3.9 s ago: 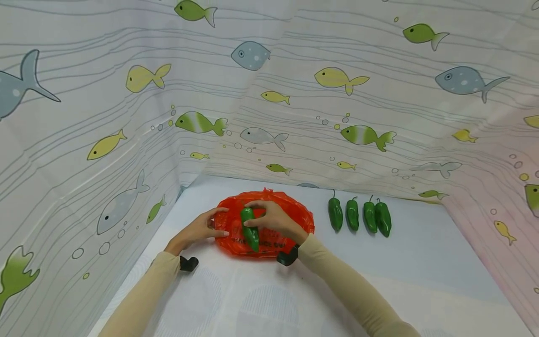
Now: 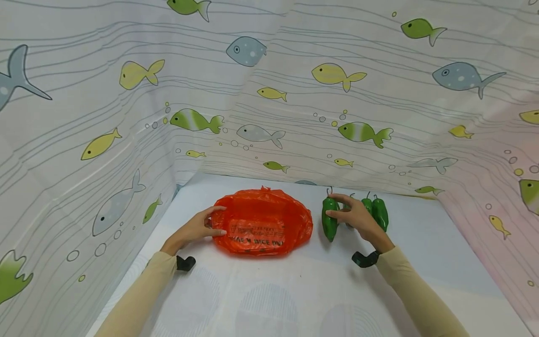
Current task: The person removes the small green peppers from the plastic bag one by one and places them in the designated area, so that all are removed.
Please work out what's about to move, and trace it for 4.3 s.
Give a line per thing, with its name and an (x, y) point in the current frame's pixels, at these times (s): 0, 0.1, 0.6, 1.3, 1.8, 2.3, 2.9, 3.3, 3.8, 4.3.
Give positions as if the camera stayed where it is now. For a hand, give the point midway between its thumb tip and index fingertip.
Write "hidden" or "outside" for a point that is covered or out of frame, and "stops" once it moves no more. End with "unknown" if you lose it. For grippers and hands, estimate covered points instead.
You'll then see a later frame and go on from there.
small green pepper: (329, 219) (332, 218) (345, 220) (362, 223) (375, 224) (384, 222) (393, 221) (397, 223) (402, 222) (398, 219)
right hand: (324, 205) (327, 205) (341, 207) (357, 208) (369, 208) (378, 207) (388, 206) (393, 208) (399, 208) (394, 204)

